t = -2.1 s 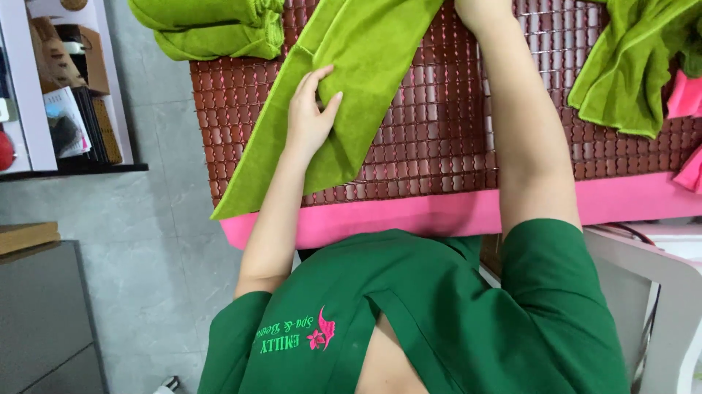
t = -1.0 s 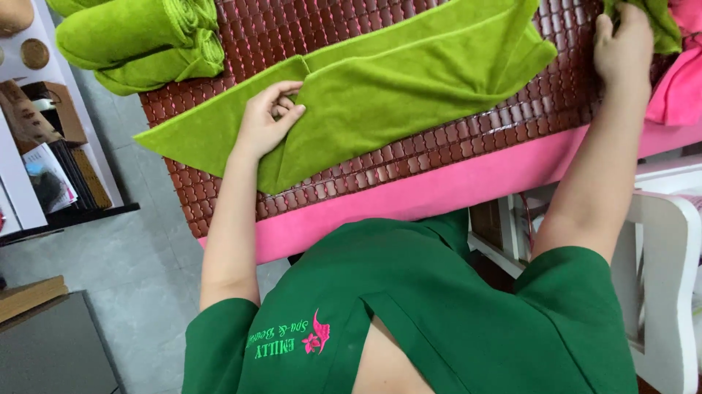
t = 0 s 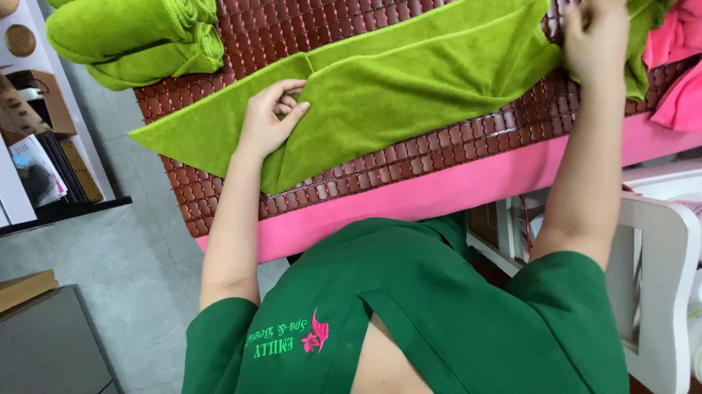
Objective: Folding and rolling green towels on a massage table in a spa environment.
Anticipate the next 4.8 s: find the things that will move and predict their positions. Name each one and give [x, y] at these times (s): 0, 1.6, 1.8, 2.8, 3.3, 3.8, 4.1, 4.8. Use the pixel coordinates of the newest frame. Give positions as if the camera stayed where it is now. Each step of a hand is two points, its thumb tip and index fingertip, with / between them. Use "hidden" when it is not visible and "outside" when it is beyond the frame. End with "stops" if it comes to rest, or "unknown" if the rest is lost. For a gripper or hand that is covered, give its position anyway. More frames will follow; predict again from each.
left hand: [305, 106]/[306, 84] [295, 65]/[294, 50] [293, 81]/[286, 61] [309, 101]/[291, 72] [297, 77]/[288, 58] [282, 173]/[255, 182] [275, 170]/[259, 175] [352, 128]/[334, 97]

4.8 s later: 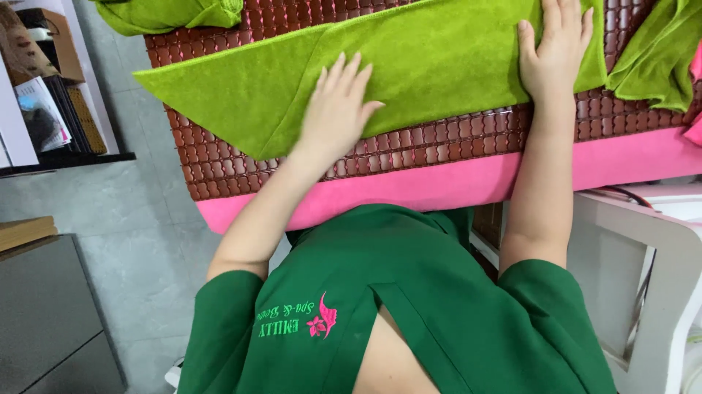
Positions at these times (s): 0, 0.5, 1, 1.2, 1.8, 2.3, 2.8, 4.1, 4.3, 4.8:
green towel with pointed end: [393, 71] [395, 77] [391, 73] [390, 71] [385, 70] [395, 69] [384, 70] [419, 58] [412, 64] [409, 76]
left hand: [375, 103]/[360, 67] [384, 96]/[362, 44] [356, 96]/[336, 49] [280, 101]/[259, 58] [318, 86]/[304, 45] [366, 96]/[351, 53] [309, 147]/[321, 121] [248, 103]/[249, 77] [220, 107]/[217, 86] [211, 118]/[190, 104]
right hand: [525, 22]/outside [383, 84]/[375, 47] [530, 17]/outside [533, 16]/outside [425, 63]/[423, 22] [548, 6]/outside [600, 68]/[593, 33] [602, 38]/[637, 7] [611, 55]/[629, 34] [629, 55]/[641, 35]

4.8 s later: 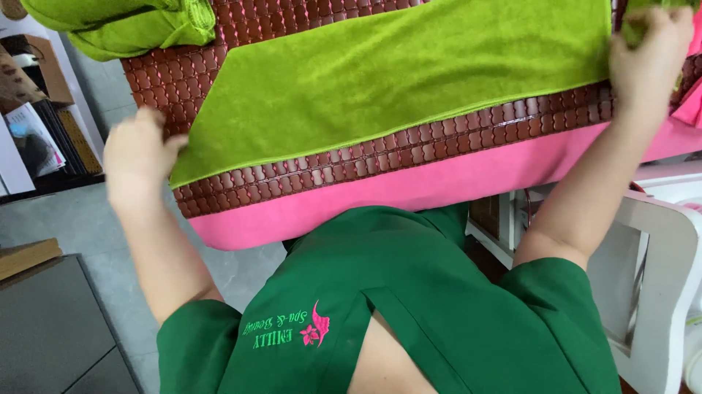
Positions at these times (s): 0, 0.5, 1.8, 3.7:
green towel with pointed end: [389, 74] [391, 67] [392, 64] [398, 62]
left hand: [193, 134]/[171, 121] [330, 74]/[318, 31] [324, 104]/[317, 70] [324, 73]/[296, 32]
right hand: [611, 36]/[620, 16] outside unknown

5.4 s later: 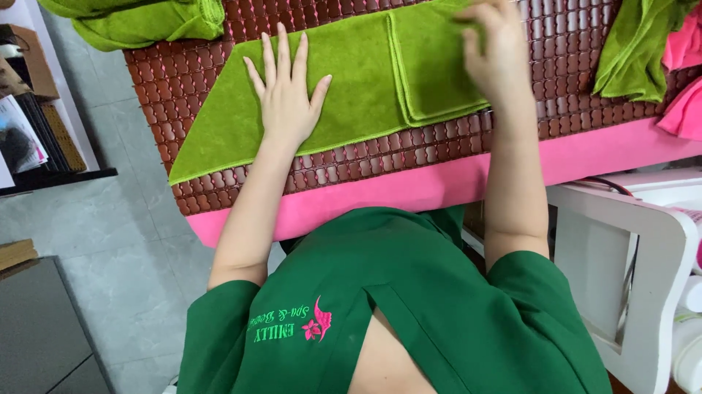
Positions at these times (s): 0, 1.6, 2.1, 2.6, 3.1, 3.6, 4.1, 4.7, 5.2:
green towel with pointed end: [356, 82] [420, 62] [413, 73] [412, 81] [411, 85] [413, 78] stops
right hand: [468, 36]/[458, 21] [431, 183]/[428, 149] [462, 126]/[465, 120] [461, 124]/[461, 120] [450, 119]/[446, 117] [458, 83]/[452, 72] [416, 99]/[424, 62] [420, 165]/[420, 131] [454, 135]/[447, 122]

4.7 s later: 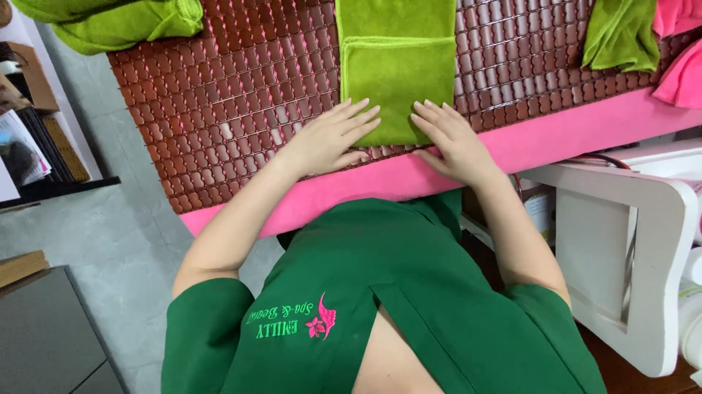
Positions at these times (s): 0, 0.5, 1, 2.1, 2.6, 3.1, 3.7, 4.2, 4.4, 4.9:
green towel with pointed end: [397, 63] [398, 62] [398, 59] [397, 60] [398, 52] [399, 51] [397, 46] [399, 40] [400, 36] [406, 33]
left hand: [369, 154]/[380, 121] [352, 112]/[361, 103] [368, 110]/[396, 95] [377, 99]/[389, 92] [372, 76]/[385, 70] [383, 79]/[386, 69] [358, 79]/[383, 61] [370, 62]/[379, 49] [366, 43]/[379, 38] [369, 29]/[382, 18]
right hand: [412, 153]/[409, 118] [444, 120]/[436, 107] [444, 96]/[432, 93] [438, 100]/[433, 92] [440, 76]/[436, 76] [449, 77]/[433, 66] [447, 79]/[442, 63] [450, 52]/[445, 38] [452, 43]/[452, 34] [447, 26]/[451, 26]

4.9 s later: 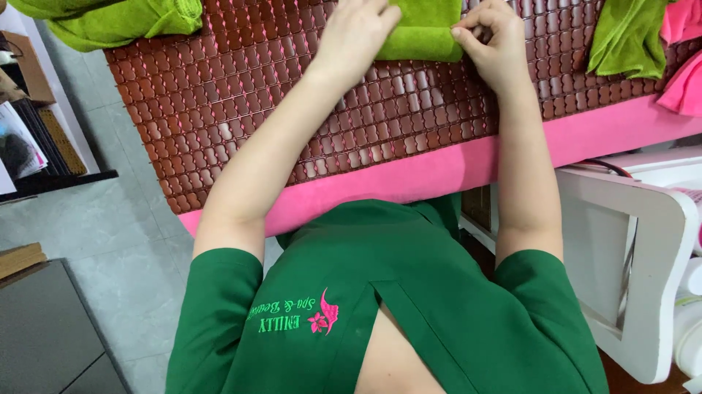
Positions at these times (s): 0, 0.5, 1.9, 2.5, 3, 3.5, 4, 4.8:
green towel with pointed end: [411, 35] [403, 36] [410, 38] [410, 34] [407, 53] [414, 46] [415, 37] [412, 51]
left hand: [373, 31]/[387, 19] [381, 71]/[392, 42] [383, 37]/[371, 34] [375, 53]/[396, 28] [368, 72]/[391, 57] [372, 38]/[390, 39] [404, 43]/[405, 33] [393, 71]/[410, 61]
right hand: [453, 29]/[457, 30] [452, 62]/[451, 43] [459, 40]/[459, 45] [451, 65]/[451, 35] [452, 86]/[456, 65] [463, 50]/[458, 51] [434, 78]/[440, 47] [449, 93]/[440, 63]

